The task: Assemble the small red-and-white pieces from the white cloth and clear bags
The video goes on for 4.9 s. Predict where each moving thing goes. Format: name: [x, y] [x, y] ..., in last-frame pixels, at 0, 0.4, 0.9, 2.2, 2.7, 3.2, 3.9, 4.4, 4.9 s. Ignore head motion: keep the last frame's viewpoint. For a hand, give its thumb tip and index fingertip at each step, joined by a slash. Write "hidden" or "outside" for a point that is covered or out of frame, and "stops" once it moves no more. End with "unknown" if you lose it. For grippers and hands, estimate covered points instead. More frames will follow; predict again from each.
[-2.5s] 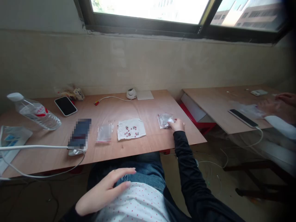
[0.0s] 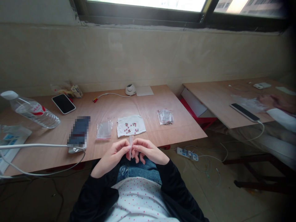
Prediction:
small clear zip bag: [131, 147] [132, 147] [132, 146] [131, 146] [130, 146] [129, 146] [133, 145] [146, 124] [137, 124]
left hand: [132, 146]/[131, 154] [134, 148]/[132, 155] [132, 147]/[130, 155] [126, 147]/[132, 144] [127, 146]/[128, 149] [129, 147]/[132, 140] [129, 146]/[131, 146] [130, 143]/[132, 138] [133, 145]/[134, 138]
right hand: [134, 146]/[133, 150] [133, 147]/[134, 151] [130, 146]/[132, 151] [136, 138]/[125, 144] [131, 143]/[125, 145] [132, 142]/[125, 144] [134, 142]/[129, 140] [143, 123]/[143, 122] [133, 127]/[138, 122]

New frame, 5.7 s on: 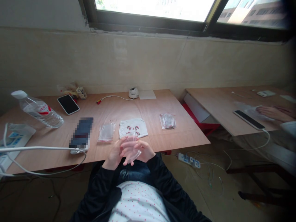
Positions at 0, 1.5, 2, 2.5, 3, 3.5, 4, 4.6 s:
small clear zip bag: [131, 146] [135, 133] [133, 134] [133, 134] [128, 131] [118, 132] [104, 131] [106, 130]
right hand: [135, 145]/[122, 147] [143, 140]/[142, 140] [140, 142]/[139, 143] [136, 143]/[135, 144] [131, 141]/[130, 141] [119, 138]/[125, 145] [109, 137]/[112, 145] [113, 137]/[113, 128]

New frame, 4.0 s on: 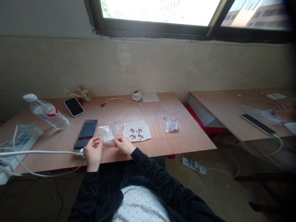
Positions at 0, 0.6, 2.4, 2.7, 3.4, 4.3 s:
small clear zip bag: [108, 134] [111, 133] [114, 130] stops
left hand: [104, 139]/[100, 138] [107, 138]/[103, 133] [119, 138]/[106, 122] unknown
right hand: [113, 140]/[116, 147] [117, 139]/[117, 131] [116, 125]/[117, 121] [110, 121]/[113, 123] [134, 121]/[133, 118] [173, 124]/[173, 125]

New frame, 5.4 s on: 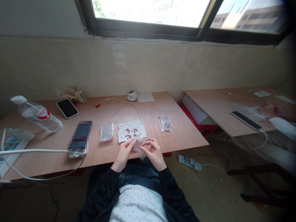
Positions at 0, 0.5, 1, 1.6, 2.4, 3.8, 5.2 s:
small clear zip bag: [138, 147] [134, 146] [133, 143] [137, 150] [139, 150] [134, 151] [133, 148]
clear zip bag with red pieces: [142, 150] [161, 128] [164, 125] stops
left hand: [137, 141]/[139, 140] [131, 139]/[136, 140] [133, 141]/[135, 137] [140, 152]/[142, 145] [141, 152]/[137, 159] [136, 149]/[136, 157] [130, 150]/[132, 143]
right hand: [142, 148]/[143, 145] [163, 125]/[163, 123] [149, 137]/[148, 143] [142, 146]/[139, 150] [139, 147]/[138, 153] [134, 145]/[136, 153] [134, 147]/[134, 150]

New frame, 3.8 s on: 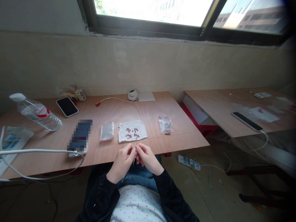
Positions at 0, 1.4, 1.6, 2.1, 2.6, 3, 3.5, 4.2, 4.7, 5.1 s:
small clear zip bag: [135, 151] [133, 148] [135, 149] [139, 145] [139, 136] [140, 131] [140, 129] [126, 150] [134, 138] [134, 137]
left hand: [137, 149]/[136, 157] [131, 150]/[133, 143] [133, 151]/[137, 145] [133, 148]/[135, 148] [130, 146]/[131, 143] [130, 147]/[131, 143] [129, 146]/[128, 136] [124, 139]/[127, 136] [136, 149]/[136, 147] [131, 146]/[131, 147]
right hand: [135, 145]/[136, 153] [135, 147]/[135, 150] [140, 143]/[131, 150] [141, 142]/[137, 142] unknown

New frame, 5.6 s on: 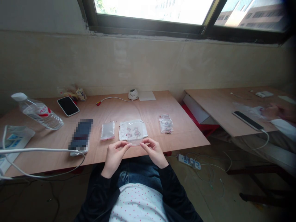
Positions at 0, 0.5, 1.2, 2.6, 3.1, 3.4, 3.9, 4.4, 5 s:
small clear zip bag: [135, 136] [135, 136] [134, 137] [136, 138] [132, 135] [126, 133] [107, 127] [107, 131] [107, 130]
left hand: [131, 145]/[130, 146] [131, 145]/[131, 145] [133, 146]/[133, 146] [134, 147]/[137, 145] [130, 145]/[132, 146] [121, 141]/[121, 142] [107, 136]/[107, 136] [104, 136]/[101, 134] [104, 137]/[102, 135]
right hand: [141, 143]/[141, 145] [141, 143]/[142, 145] [139, 145]/[139, 147] [135, 148]/[137, 154] [133, 147]/[140, 156] [132, 137]/[134, 145] [113, 134]/[116, 137] [113, 134]/[113, 132] [113, 135]/[114, 131]

